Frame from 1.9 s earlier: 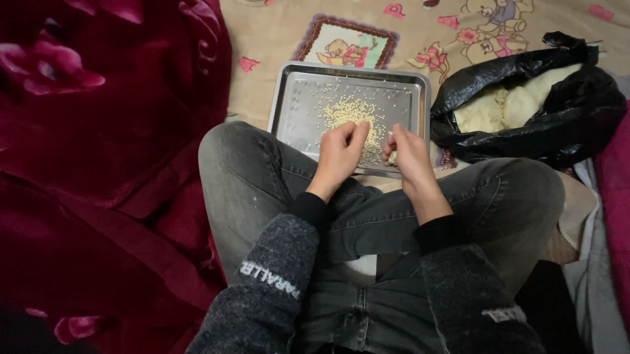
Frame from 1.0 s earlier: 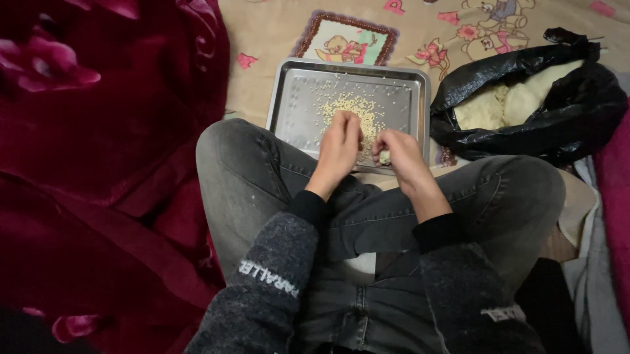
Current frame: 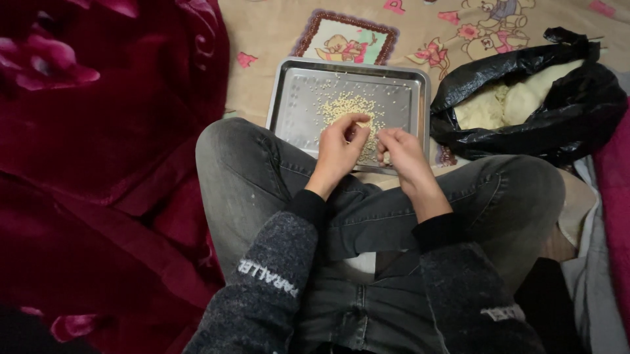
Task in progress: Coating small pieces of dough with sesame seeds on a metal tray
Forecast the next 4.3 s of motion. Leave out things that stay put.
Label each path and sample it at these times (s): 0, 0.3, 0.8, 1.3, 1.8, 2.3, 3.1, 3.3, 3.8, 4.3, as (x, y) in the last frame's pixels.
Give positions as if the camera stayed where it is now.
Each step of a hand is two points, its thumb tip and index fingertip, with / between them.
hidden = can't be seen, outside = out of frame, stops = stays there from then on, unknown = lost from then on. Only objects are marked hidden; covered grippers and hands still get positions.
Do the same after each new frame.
left hand: (367, 131)/(368, 118) (374, 135)/(377, 128) (351, 116)/(356, 124) (367, 127)/(364, 142) (376, 136)/(378, 126) (372, 133)/(373, 129) (368, 126)/(361, 144) (367, 129)/(362, 110) (374, 135)/(376, 131) (384, 144)/(385, 138)
right hand: (377, 131)/(377, 139) (377, 131)/(375, 141) (384, 130)/(383, 142) (390, 125)/(384, 137) (377, 131)/(379, 140) (376, 130)/(376, 139) (396, 124)/(392, 141) (386, 127)/(385, 138) (379, 129)/(372, 138) (408, 114)/(386, 120)

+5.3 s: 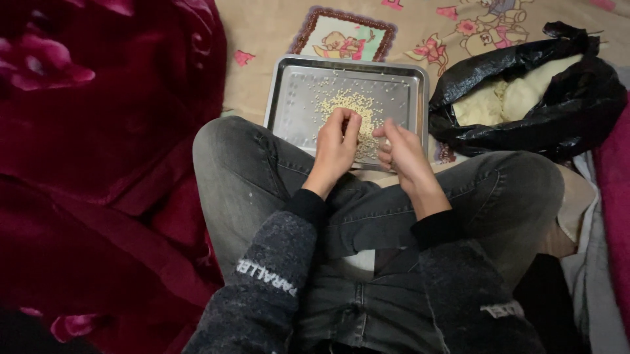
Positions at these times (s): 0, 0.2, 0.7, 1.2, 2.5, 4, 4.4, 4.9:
small lump of pale dough: (388, 146) (385, 161) hidden hidden hidden hidden hidden (421, 77)
left hand: (360, 118)/(360, 123) (365, 120)/(364, 130) (380, 116)/(378, 117) (374, 56)/(364, 58) (386, 53)/(380, 60) (384, 50)/(377, 61) (385, 48)/(375, 64) (374, 48)/(385, 44)
right hand: (388, 122)/(374, 133) (377, 123)/(370, 143) (385, 114)/(387, 125) (423, 56)/(417, 69) (411, 60)/(412, 71) (407, 60)/(407, 77) (406, 60)/(404, 77) (401, 67)/(400, 72)

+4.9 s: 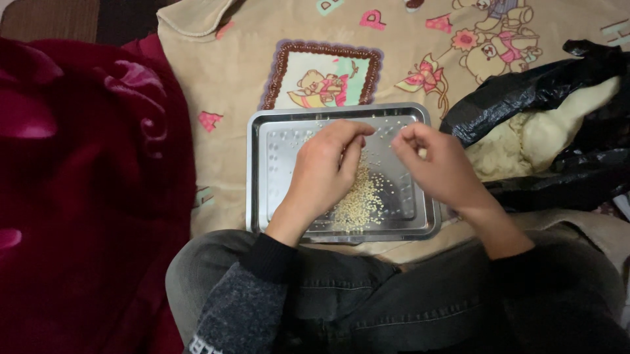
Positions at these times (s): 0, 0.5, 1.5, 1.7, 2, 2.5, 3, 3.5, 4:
small lump of pale dough: (422, 152) (399, 154) (396, 159) (419, 150) (416, 162) (420, 160) (423, 159) (427, 154) hidden
left hand: (360, 139)/(373, 131) (384, 159)/(387, 143) (377, 156)/(372, 157) (362, 143)/(359, 144) (382, 149)/(371, 160) (382, 155)/(378, 153) (360, 131)/(354, 139) (371, 137)/(356, 154) (378, 150)/(378, 141)
right hand: (395, 141)/(395, 145) (406, 149)/(386, 117) (399, 156)/(379, 126) (420, 141)/(398, 129) (402, 129)/(389, 152) (390, 151)/(385, 159) (412, 123)/(410, 150) (417, 119)/(407, 135) (392, 142)/(396, 158)

